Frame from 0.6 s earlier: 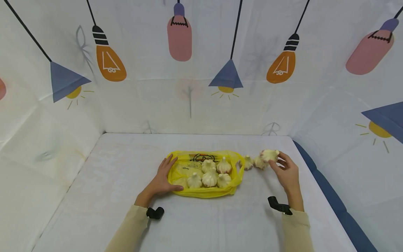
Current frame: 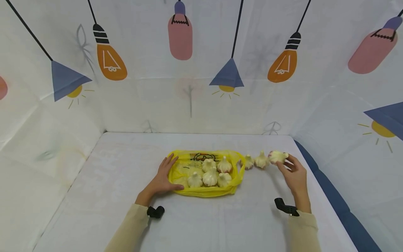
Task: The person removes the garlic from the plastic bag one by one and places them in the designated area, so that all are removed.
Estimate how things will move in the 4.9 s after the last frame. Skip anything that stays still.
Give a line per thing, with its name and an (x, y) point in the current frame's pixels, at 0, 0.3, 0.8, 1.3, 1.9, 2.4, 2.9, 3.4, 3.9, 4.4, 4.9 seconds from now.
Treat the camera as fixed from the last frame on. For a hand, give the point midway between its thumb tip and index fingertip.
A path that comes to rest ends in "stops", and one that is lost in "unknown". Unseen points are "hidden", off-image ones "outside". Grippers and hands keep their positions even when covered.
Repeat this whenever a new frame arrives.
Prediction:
right hand: (284, 159) (286, 160) (286, 162) (285, 164) (284, 163) (283, 163) (285, 161) (283, 156) (262, 153) (237, 154) (216, 157)

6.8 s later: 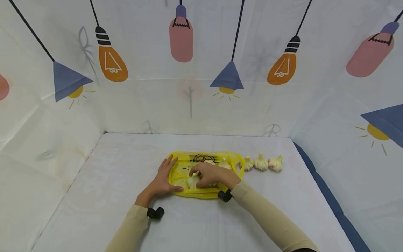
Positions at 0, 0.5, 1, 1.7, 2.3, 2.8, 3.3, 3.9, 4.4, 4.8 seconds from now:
white garlic bulb: (193, 181) (194, 181) (193, 177) (193, 170) (198, 165) (214, 163) (239, 158) (263, 158) (279, 158) (286, 159)
right hand: (193, 184) (193, 183) (191, 179) (191, 171) (198, 166) (216, 162) (243, 159) (269, 159) (285, 159) (293, 160)

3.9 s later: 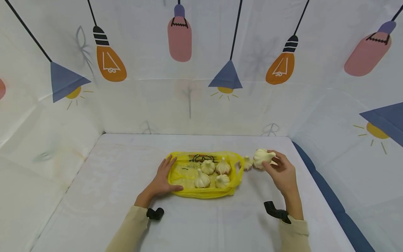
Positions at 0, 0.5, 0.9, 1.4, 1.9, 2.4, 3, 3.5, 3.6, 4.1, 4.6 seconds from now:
white garlic bulb: (263, 157) (278, 157) (286, 159) (290, 159) (293, 162) (293, 164) (291, 166) stops
right hand: (268, 158) (284, 158) (292, 159) (297, 159) (300, 162) (301, 164) (300, 166) stops

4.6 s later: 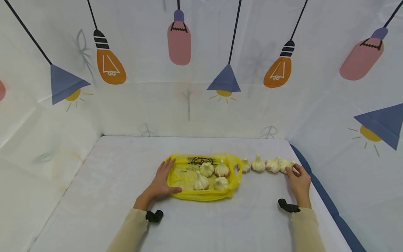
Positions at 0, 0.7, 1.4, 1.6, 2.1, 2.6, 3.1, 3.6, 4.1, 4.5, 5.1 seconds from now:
right hand: (295, 167) (293, 168) (297, 167) (301, 165) (300, 154) (271, 151) (238, 156) (211, 166) (195, 173) (193, 177) (186, 183)

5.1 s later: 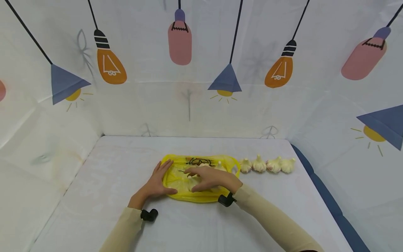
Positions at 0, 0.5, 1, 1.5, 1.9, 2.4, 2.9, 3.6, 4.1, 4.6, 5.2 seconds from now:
white garlic bulb: (195, 183) (190, 184) (186, 184) (186, 183) (187, 180) (189, 173) (196, 167) (209, 165) (221, 166) (236, 166) (245, 169)
right hand: (187, 183) (188, 184) (185, 184) (185, 183) (187, 180) (190, 171) (198, 165) (213, 164) (226, 167) (242, 168) (251, 171)

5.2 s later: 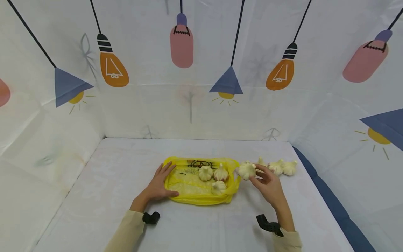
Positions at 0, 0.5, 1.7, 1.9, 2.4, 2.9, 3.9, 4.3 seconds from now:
white garlic bulb: (246, 171) (251, 175) (249, 180) (248, 180) (248, 179) (246, 180) (246, 180) hidden
right hand: (253, 173) (257, 178) (253, 181) (253, 180) (252, 180) (252, 179) (244, 167) (230, 163)

